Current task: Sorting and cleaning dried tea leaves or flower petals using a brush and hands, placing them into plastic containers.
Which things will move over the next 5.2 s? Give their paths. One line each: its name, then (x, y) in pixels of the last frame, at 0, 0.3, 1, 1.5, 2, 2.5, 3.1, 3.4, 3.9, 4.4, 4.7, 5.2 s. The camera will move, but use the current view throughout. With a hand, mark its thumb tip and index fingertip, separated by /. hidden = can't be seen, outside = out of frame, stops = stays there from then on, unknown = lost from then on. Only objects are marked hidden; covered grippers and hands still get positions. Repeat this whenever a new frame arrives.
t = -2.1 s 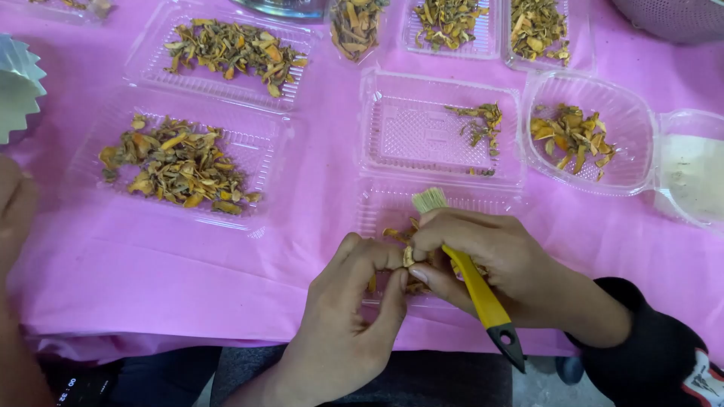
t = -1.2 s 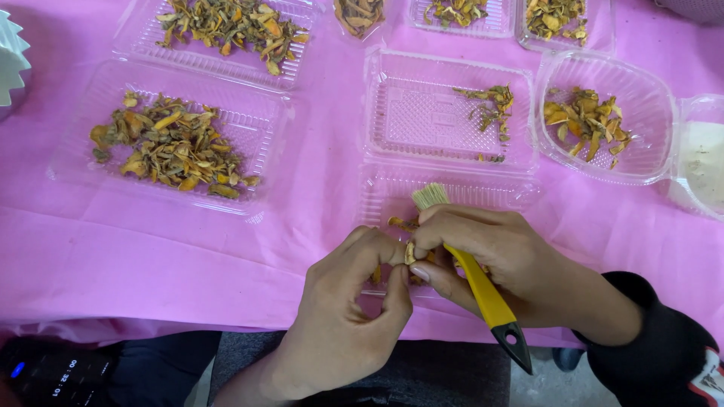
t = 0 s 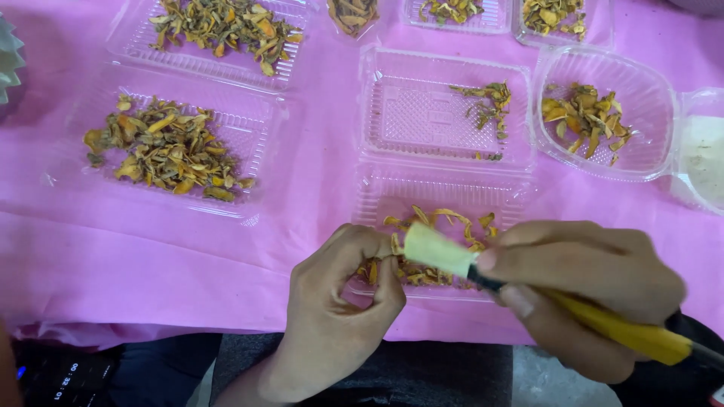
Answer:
yellow-handled brush: (560, 298) (562, 304) (527, 323) (555, 327) (471, 266) (442, 288) (544, 307) (519, 307) (528, 324) (468, 256) (503, 232) (637, 120)
curled yellow dried petal: (396, 244) (397, 243) (395, 244) (393, 245) (410, 258) (397, 269) (378, 243) (381, 247) (379, 245) (397, 253) (442, 237) hidden
left hand: (386, 266)/(395, 268) (391, 263)/(394, 268) (388, 264)/(391, 267) (387, 263)/(390, 265) (397, 266)/(401, 269) (391, 276)/(383, 294) (371, 254)/(372, 264) (374, 254)/(375, 264) (376, 251)/(375, 261) (388, 263)/(391, 271) (396, 255)/(404, 250) (369, 247)/(373, 225)
right hand: (506, 281)/(477, 266) (509, 275)/(489, 259) (497, 296)/(492, 275) (511, 289)/(478, 295) (429, 262)/(422, 253) (414, 282)/(404, 285) (520, 268)/(459, 293) (498, 296)/(491, 254) (501, 300)/(488, 283) (436, 259)/(406, 232) (448, 243)/(445, 236) (618, 98)/(577, 104)

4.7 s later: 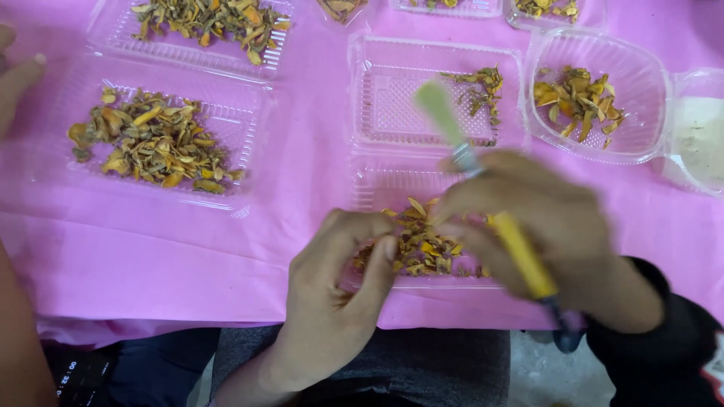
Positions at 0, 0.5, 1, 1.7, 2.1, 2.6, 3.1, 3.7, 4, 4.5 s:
yellow-handled brush: (496, 215) (628, 98) (485, 224) (484, 237) (456, 257) (522, 290) (501, 334) (500, 320) (464, 267) (465, 284)
orange dried petal: hidden hidden hidden (415, 244) (404, 257) (383, 244) (379, 240) (377, 237) (395, 251) (412, 261)
left hand: (388, 241)/(396, 236) (361, 235)/(365, 212) (367, 238)/(383, 229) (402, 257)/(411, 245) (398, 272)/(396, 272) (382, 257)/(382, 259) (381, 253)/(378, 257) (375, 250)/(370, 261) (392, 263)/(390, 268) (397, 258)/(404, 266)
right hand: (440, 228)/(438, 221) (609, 76)/(568, 84) (454, 251)/(447, 241) (445, 259)/(432, 241) (419, 271)/(411, 255) (524, 303)/(463, 249) (476, 331)/(475, 298) (482, 314)/(484, 331) (405, 262)/(399, 245) (423, 278)/(413, 273)

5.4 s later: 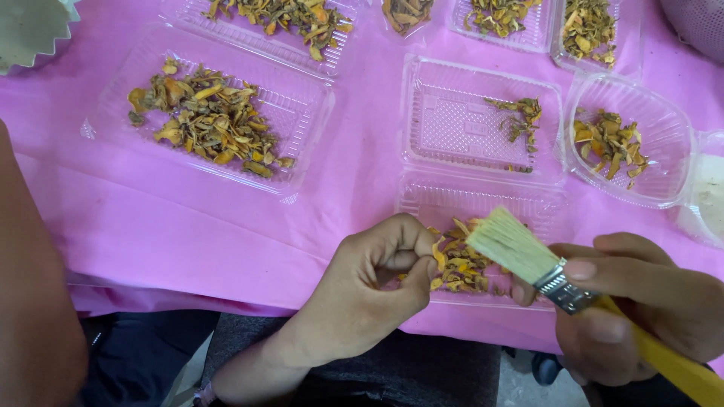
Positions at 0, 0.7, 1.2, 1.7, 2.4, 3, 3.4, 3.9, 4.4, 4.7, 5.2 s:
yellow-handled brush: (605, 310) (549, 315) (555, 317) (521, 276) (715, 135) (557, 241) (551, 265) (520, 282) (578, 306) (554, 328) (592, 340)
orange dried petal: (438, 253) (437, 239) (439, 242) (440, 244) hidden hidden hidden hidden hidden hidden hidden
thin yellow dried petal: hidden hidden hidden hidden (514, 246) (508, 247) (494, 259) (484, 268) (448, 233) (435, 251) (445, 253)
left hand: (436, 264)/(426, 276) (435, 256)/(434, 262) (431, 255)/(433, 261) (447, 268)/(435, 277) (426, 246)/(437, 234) (433, 255)/(445, 246) (459, 271)/(465, 265) (460, 278)/(467, 278) (430, 270)/(417, 279) stops
right hand: (571, 271)/(517, 294) (528, 309)/(520, 267) (532, 308)/(527, 268) (463, 275)/(462, 232) (691, 100)/(672, 98) (512, 255)/(505, 244) (507, 270)/(498, 255) (471, 284)/(468, 276) (586, 312)/(523, 243) (553, 345)/(514, 283) (605, 339)/(565, 285)

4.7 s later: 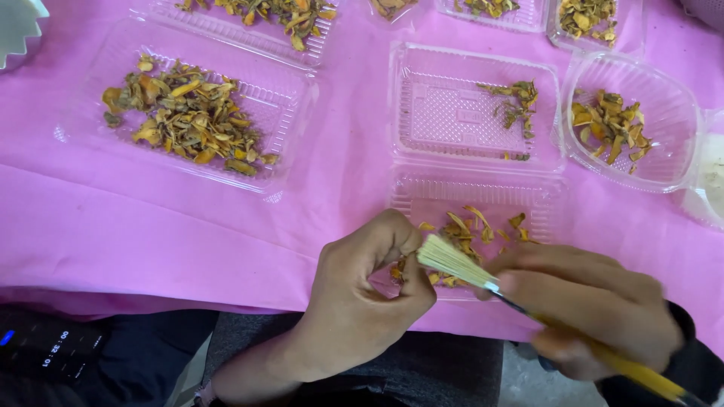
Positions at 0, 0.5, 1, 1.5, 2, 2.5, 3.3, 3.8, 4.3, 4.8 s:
yellow-handled brush: (549, 323) (588, 336) (538, 289) (521, 288) (498, 302) (568, 312) (556, 336) (540, 281) outside (611, 285)
thin yellow dried petal: (419, 249) (430, 251) (446, 258) (478, 272) (452, 260) (436, 246) (437, 247) (466, 265) hidden hidden
left hand: (419, 265)/(406, 273) (417, 263)/(409, 276) (428, 268)/(425, 280) (451, 277)/(451, 283) (452, 274)/(450, 285) (431, 264)/(419, 276) (433, 262)/(427, 272) (447, 278)/(447, 276) (416, 243)/(430, 234) (432, 255)/(440, 248)
right hand: (548, 341)/(507, 277) (602, 335)/(560, 279) (450, 289)/(461, 254) (489, 266)/(479, 250) (489, 300)/(447, 272) (535, 320)/(535, 260) (520, 296)/(506, 285) (468, 273)/(472, 247) outside (555, 278)/(549, 244)

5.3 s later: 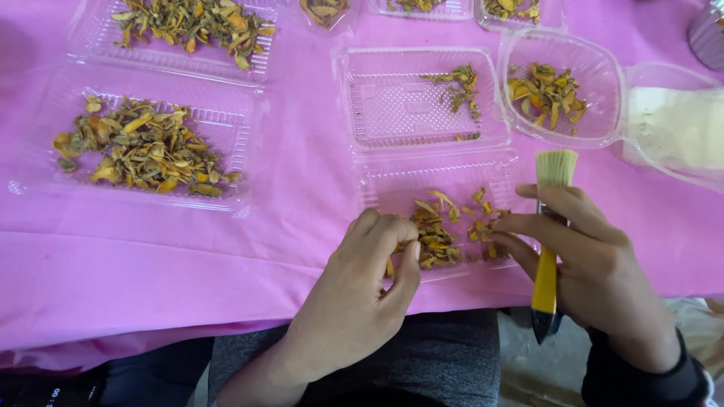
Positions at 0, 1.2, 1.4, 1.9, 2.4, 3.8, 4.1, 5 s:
yellow-handled brush: (549, 246) (536, 286) (538, 296) (521, 297) (545, 307) (477, 306) (484, 285) (478, 311)
slender brownish dried petal: hidden (446, 237) (463, 245) (448, 249) (422, 235) (415, 245) (433, 266) (433, 248)
left hand: (416, 255)/(417, 259) (431, 264)/(436, 258) (445, 271)/(451, 265) (433, 260)/(434, 272) (411, 251)/(410, 260) (416, 255)/(402, 268) (419, 263)/(417, 283) (426, 256)/(432, 266)
right hand: (502, 244)/(499, 225) (477, 252)/(462, 221) (467, 253)/(464, 243) (451, 257)/(454, 254) (511, 265)/(498, 214) (438, 264)/(427, 240) (440, 255)/(447, 244) (428, 262)/(447, 260)

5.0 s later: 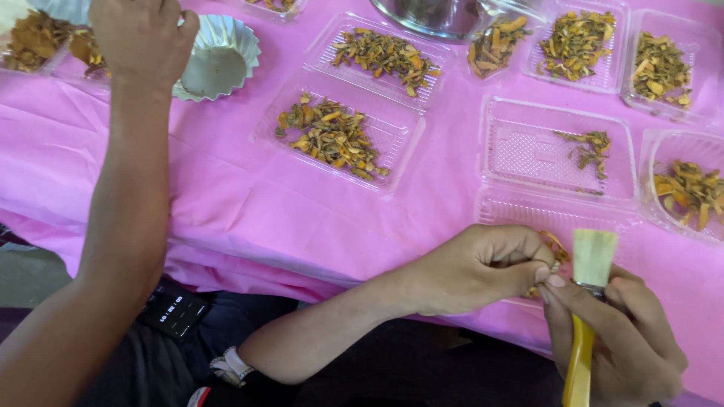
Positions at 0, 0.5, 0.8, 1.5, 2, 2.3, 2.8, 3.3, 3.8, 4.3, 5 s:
yellow-handled brush: (584, 337) (621, 357) (579, 375) (620, 400) (634, 376) (648, 367) outside (609, 287) (659, 330) (672, 341) (653, 403)
slender brownish dried petal: (553, 268) (550, 277) (543, 267) (548, 282) (569, 328) (583, 313) hidden hidden hidden hidden hidden
pale yellow dried petal: hidden hidden hidden hidden hidden hidden hidden hidden (590, 282) (614, 280) (567, 262)
left hand: (547, 271)/(553, 279) (530, 288)/(532, 291) (543, 278)/(547, 281) (543, 284)/(546, 294) (552, 328)/(554, 337) (559, 309)/(565, 312) (498, 247)/(494, 225) (506, 262)/(502, 252) (567, 294)/(579, 271) (598, 297)/(600, 292) (560, 265)/(548, 281)
right hand: (541, 282)/(563, 283) (593, 327)/(581, 282) (554, 346)/(574, 317) (603, 383)/(575, 362) (596, 337)/(587, 317) (622, 334)/(604, 325) outside (565, 275)/(559, 258) (595, 297)/(608, 279) (638, 283)/(619, 281) (639, 356)/(661, 339)

